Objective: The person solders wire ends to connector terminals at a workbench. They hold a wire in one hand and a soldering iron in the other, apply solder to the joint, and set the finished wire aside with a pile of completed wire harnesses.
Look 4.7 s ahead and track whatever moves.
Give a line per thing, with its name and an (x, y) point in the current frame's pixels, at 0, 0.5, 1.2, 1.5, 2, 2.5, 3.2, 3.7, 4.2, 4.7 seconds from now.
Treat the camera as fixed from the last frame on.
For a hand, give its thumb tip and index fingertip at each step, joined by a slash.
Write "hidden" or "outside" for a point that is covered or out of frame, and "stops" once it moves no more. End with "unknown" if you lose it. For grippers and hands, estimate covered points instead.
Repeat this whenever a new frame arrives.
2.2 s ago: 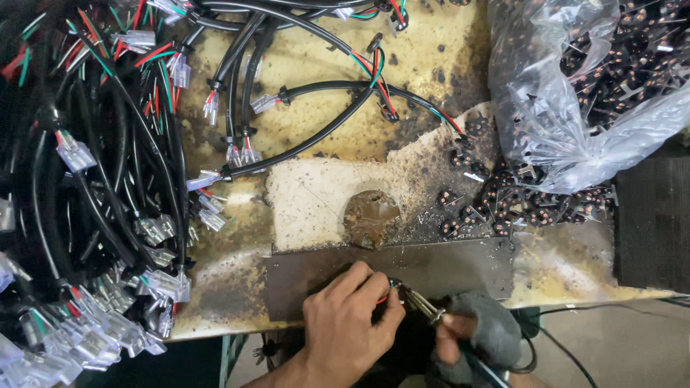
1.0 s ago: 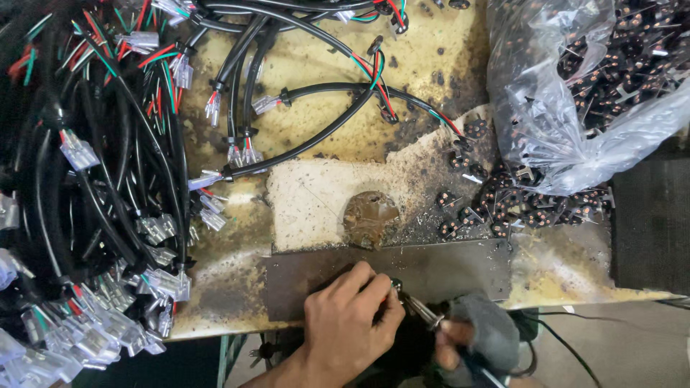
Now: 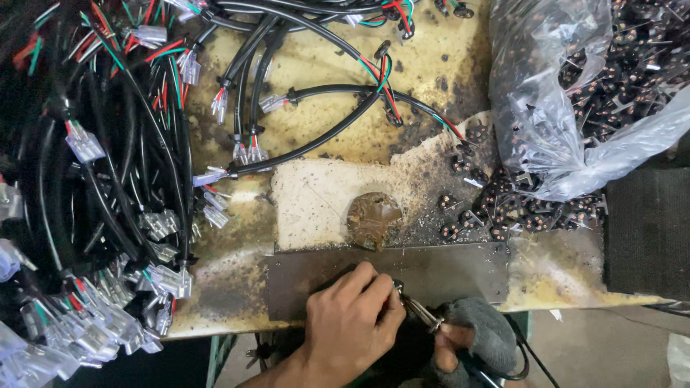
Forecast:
soldering iron with blue handle: (457, 345) (453, 346) (478, 296) (466, 317) (501, 271) (437, 299) (452, 326) (479, 291) (489, 296) (480, 298)
black cable with colored wires: (381, 313) (382, 313) (381, 310) (382, 308) (383, 308) (355, 298) (354, 296) (404, 295) (385, 291) (319, 50)
small black terminal connector: (448, 233) (448, 233) hidden hidden hidden hidden hidden (452, 271) stops
left hand: (396, 295)/(384, 299) (399, 294)/(387, 298) (398, 296)/(384, 302) (401, 300)/(388, 303) (407, 296)/(393, 300) (380, 286)/(367, 288) (379, 285)/(365, 290) (431, 281)/(421, 283) (425, 298)/(404, 269) (284, 182)/(249, 135)
right hand: (451, 331)/(458, 318) (433, 326)/(441, 325) (469, 279)/(465, 265) (452, 288)/(453, 274) (503, 243)/(487, 250) (482, 247)/(456, 260) (497, 269)/(479, 278) (440, 281)/(479, 270) (447, 279)/(487, 268) (437, 284)/(479, 272)

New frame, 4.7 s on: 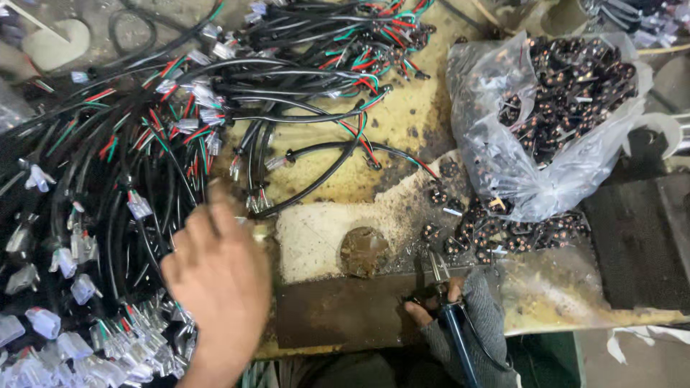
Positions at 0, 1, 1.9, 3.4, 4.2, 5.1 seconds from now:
soldering iron with blue handle: (451, 321) (481, 310) (450, 316) (453, 321) (432, 319) (421, 353)
black cable with colored wires: hidden (384, 330) (372, 322) (357, 325) (334, 298) (357, 317)
small black terminal connector: (414, 299) (397, 291) (397, 291) (397, 291) (389, 296) (371, 298)
left hand: (249, 225)/(218, 192) (349, 362)/(358, 335) (382, 312)/(379, 311) (378, 316)/(370, 308) (355, 289)/(346, 288) (375, 312)/(364, 307)
right hand: (411, 310)/(447, 296) (457, 311)/(480, 285) (406, 308)/(443, 288) (409, 312)/(449, 293) (417, 301)/(430, 298) (405, 354)/(415, 336)

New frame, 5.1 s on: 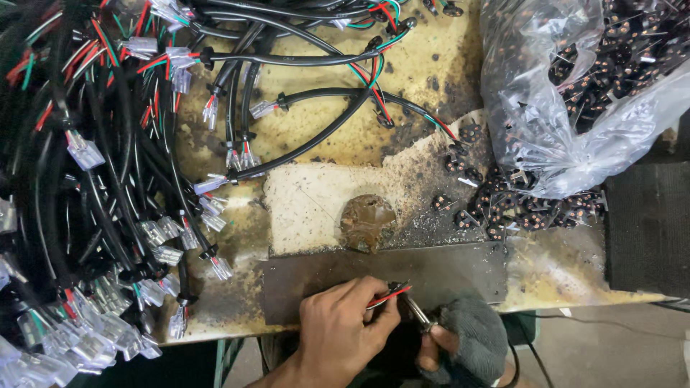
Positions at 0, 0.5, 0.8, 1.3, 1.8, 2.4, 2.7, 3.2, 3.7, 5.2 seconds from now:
soldering iron with blue handle: (442, 345) (456, 331) (463, 332) (456, 341) (456, 339) (456, 331) (443, 330) (442, 333) (457, 311) (436, 320)
black cable with colored wires: (372, 305) (373, 296) (374, 295) (373, 295) (374, 295) (374, 297) (379, 295) (384, 295) (386, 296) (378, 309)
small black terminal connector: (395, 288) (388, 280) (388, 276) (384, 277) (387, 278) (387, 282) hidden hidden hidden (411, 282)
left hand: (393, 299)/(381, 294) (391, 292)/(376, 289) (391, 291)/(377, 288) (389, 290)/(374, 289) (391, 292)/(376, 289) (393, 294)/(376, 291) (394, 295)/(380, 289) (397, 294)/(385, 290) (400, 300)/(391, 284) (402, 296)/(398, 295)
right hand: (423, 343)/(437, 327) (444, 326)/(444, 318) (463, 306)/(459, 314) (432, 323)/(435, 330) (444, 309)/(446, 305) (451, 316)/(455, 308) (417, 327)/(431, 324) (427, 332)/(432, 318) (444, 285)/(457, 279) (439, 281)/(416, 288)

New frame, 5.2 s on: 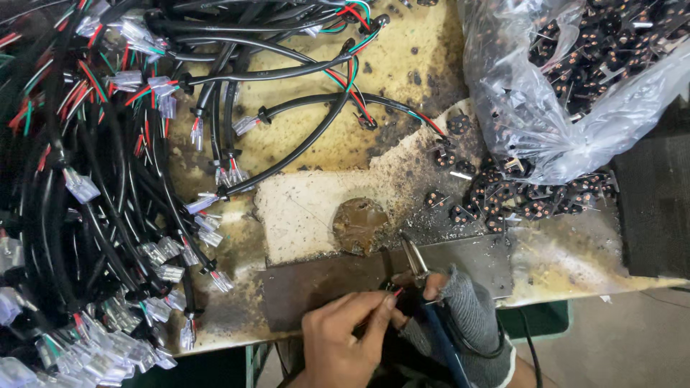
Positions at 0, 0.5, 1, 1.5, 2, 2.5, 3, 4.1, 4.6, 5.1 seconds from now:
soldering iron with blue handle: (433, 319) (439, 318) (446, 351) (457, 347) (468, 341) (468, 352) (470, 352) (474, 351) (473, 270) (475, 337)
black cable with colored wires: (372, 313) (388, 304) (384, 309) (387, 310) (388, 311) (388, 313) (386, 310) (378, 317) (378, 306) (381, 308)
small black terminal connector: (390, 287) (394, 290) (398, 293) (403, 292) (404, 292) (405, 295) (402, 294) (394, 296) (393, 291) (399, 288)
left hand: (390, 299)/(387, 298) (394, 302)/(382, 304) (389, 300)/(374, 304) (387, 297)/(370, 304) (385, 298)/(369, 301) (385, 294)/(370, 298) (387, 298)/(372, 302) (392, 304)/(376, 309) (386, 308)/(368, 311) (382, 321)/(364, 326)
right hand: (435, 280)/(412, 288) (447, 274)/(433, 297) (441, 345)/(447, 333) (442, 332)/(447, 326) (446, 322)/(448, 314) (451, 332)/(460, 346) (459, 324)/(462, 337) (449, 316)/(453, 313) (471, 235)/(466, 218) (461, 292)/(470, 274)

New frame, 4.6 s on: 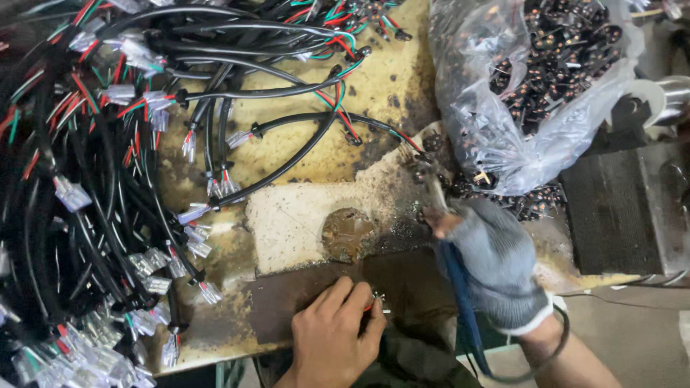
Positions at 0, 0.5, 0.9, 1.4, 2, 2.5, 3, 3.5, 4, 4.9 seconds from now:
soldering iron with blue handle: (453, 264) (458, 323) (472, 275) (448, 294) (442, 308) (448, 301) (460, 283) (454, 281) (451, 288) (455, 288)
black cable with colored wires: (365, 310) (370, 309) (378, 304) (379, 306) (328, 175) (318, 132) stops
black cable with colored wires: hidden hidden hidden hidden hidden (34, 167) (374, 318) (382, 292) (366, 301) (357, 303)
small black terminal connector: (377, 299) (383, 293) (388, 290) (388, 289) (435, 212) (416, 98) stops
small black terminal connector: hidden hidden hidden (412, 281) (402, 276) (394, 271) stops
left hand: (379, 303)/(363, 306) (377, 314)/(361, 319) (386, 301)/(371, 306) (394, 289)/(381, 292) (290, 237)/(316, 180) (75, 237)/(48, 224) (395, 343)/(374, 347) (393, 290)/(388, 281) (388, 286)/(384, 292) (391, 294)/(381, 288)
right hand: (450, 234)/(445, 220) (445, 283)/(450, 269) (465, 241)/(457, 241) (407, 288)/(437, 269) (409, 297)/(445, 280) (419, 292)/(438, 272) (417, 286)/(453, 265) (413, 276)/(445, 254) (406, 285)/(438, 265) (409, 286)/(444, 263)

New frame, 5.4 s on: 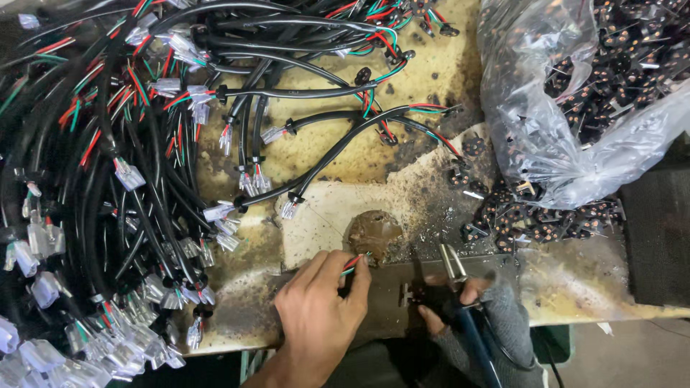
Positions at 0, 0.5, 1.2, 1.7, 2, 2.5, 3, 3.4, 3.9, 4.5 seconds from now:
soldering iron with blue handle: (470, 321) (469, 345) (455, 368) (457, 359) (457, 374) (459, 371) (466, 358) (475, 355) (447, 351) (444, 352)
black cable with colored wires: (345, 274) (369, 327) (370, 328) (367, 323) (367, 318) (367, 317) (369, 318) (372, 315) (374, 321) (377, 320)
small black terminal connector: (411, 294) (397, 306) (388, 307) (384, 304) (384, 298) (383, 299) (386, 299) (388, 297) (390, 303) (393, 301)
left hand: (362, 261)/(350, 269) (397, 317)/(390, 315) (389, 318)/(376, 321) (386, 312)/(373, 315) (384, 307)/(371, 310) (384, 308)/(371, 309) (386, 308)/(374, 308) (387, 307)/(373, 308) (390, 313)/(377, 313) (394, 310)/(379, 312)
right hand: (431, 308)/(465, 297) (434, 335)/(457, 312) (443, 352)/(449, 342) (449, 343)/(453, 334) (441, 365)/(446, 382) (449, 365)/outside (457, 344)/(462, 329) (463, 329)/(471, 323) (431, 361)/(420, 347) (449, 362)/(423, 341)

